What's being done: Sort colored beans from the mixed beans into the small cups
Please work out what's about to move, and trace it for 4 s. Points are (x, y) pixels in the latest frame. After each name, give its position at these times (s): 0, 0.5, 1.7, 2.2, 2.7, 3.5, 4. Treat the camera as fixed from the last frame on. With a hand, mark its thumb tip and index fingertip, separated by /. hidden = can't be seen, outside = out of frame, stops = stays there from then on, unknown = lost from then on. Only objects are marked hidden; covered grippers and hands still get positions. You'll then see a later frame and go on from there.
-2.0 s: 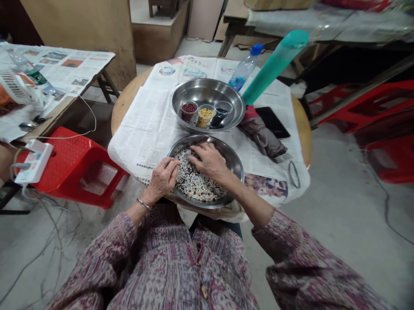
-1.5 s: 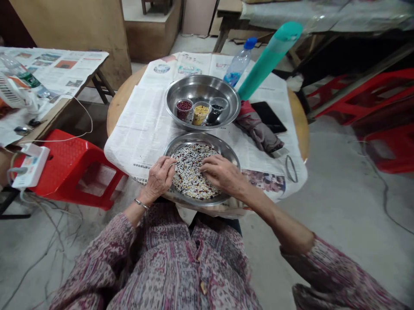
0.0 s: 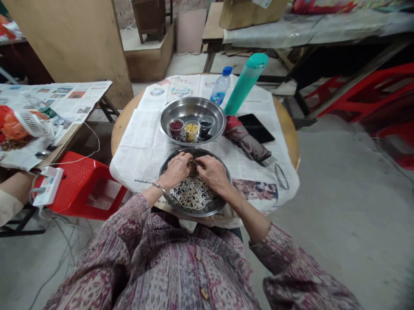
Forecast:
mixed beans and grains: (193, 187) (192, 178) (190, 180) (192, 178) (195, 184) (195, 183) (193, 181)
left hand: (189, 168)/(193, 160) (187, 186)/(192, 184) (198, 182)/(202, 184) (203, 198)/(210, 197) (189, 175)/(190, 170) (188, 172)/(190, 172) (198, 189)/(202, 190)
right hand: (198, 167)/(194, 163) (198, 187)/(191, 186) (213, 184)/(205, 178) (220, 184)/(212, 174) (217, 184)/(212, 174) stops

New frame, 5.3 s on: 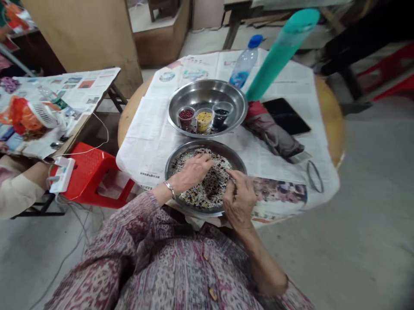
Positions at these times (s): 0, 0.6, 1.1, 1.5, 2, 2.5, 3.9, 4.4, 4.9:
left hand: (206, 167)/(210, 169) (221, 179)/(224, 178) (198, 192)/(203, 187) (202, 167)/(210, 168) (215, 167)/(221, 168) (184, 177)/(189, 179) (192, 162)/(195, 166) (194, 160)/(199, 161) (195, 162)/(198, 164)

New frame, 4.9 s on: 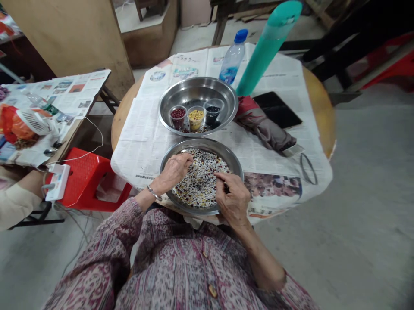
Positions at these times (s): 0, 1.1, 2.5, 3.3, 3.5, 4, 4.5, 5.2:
left hand: (189, 162)/(192, 164) (189, 176)/(193, 178) (180, 124)/(184, 126) (190, 175)/(193, 174) (192, 176)/(196, 178) (195, 179)/(195, 179) (188, 174)/(188, 176) (187, 172)/(188, 174)

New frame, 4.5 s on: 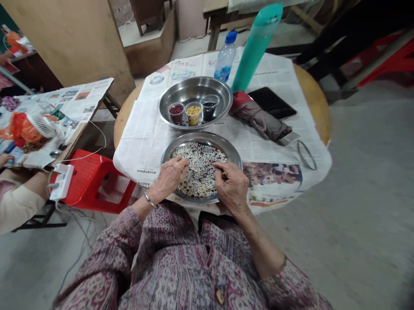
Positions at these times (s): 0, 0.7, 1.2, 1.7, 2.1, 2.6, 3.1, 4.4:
left hand: (188, 165)/(188, 169) (186, 165)/(187, 167) (181, 164)/(185, 166) (187, 163)/(189, 166) (189, 163)/(190, 166) (190, 166)/(191, 168) (185, 164)/(187, 166) (166, 118)/(170, 124)

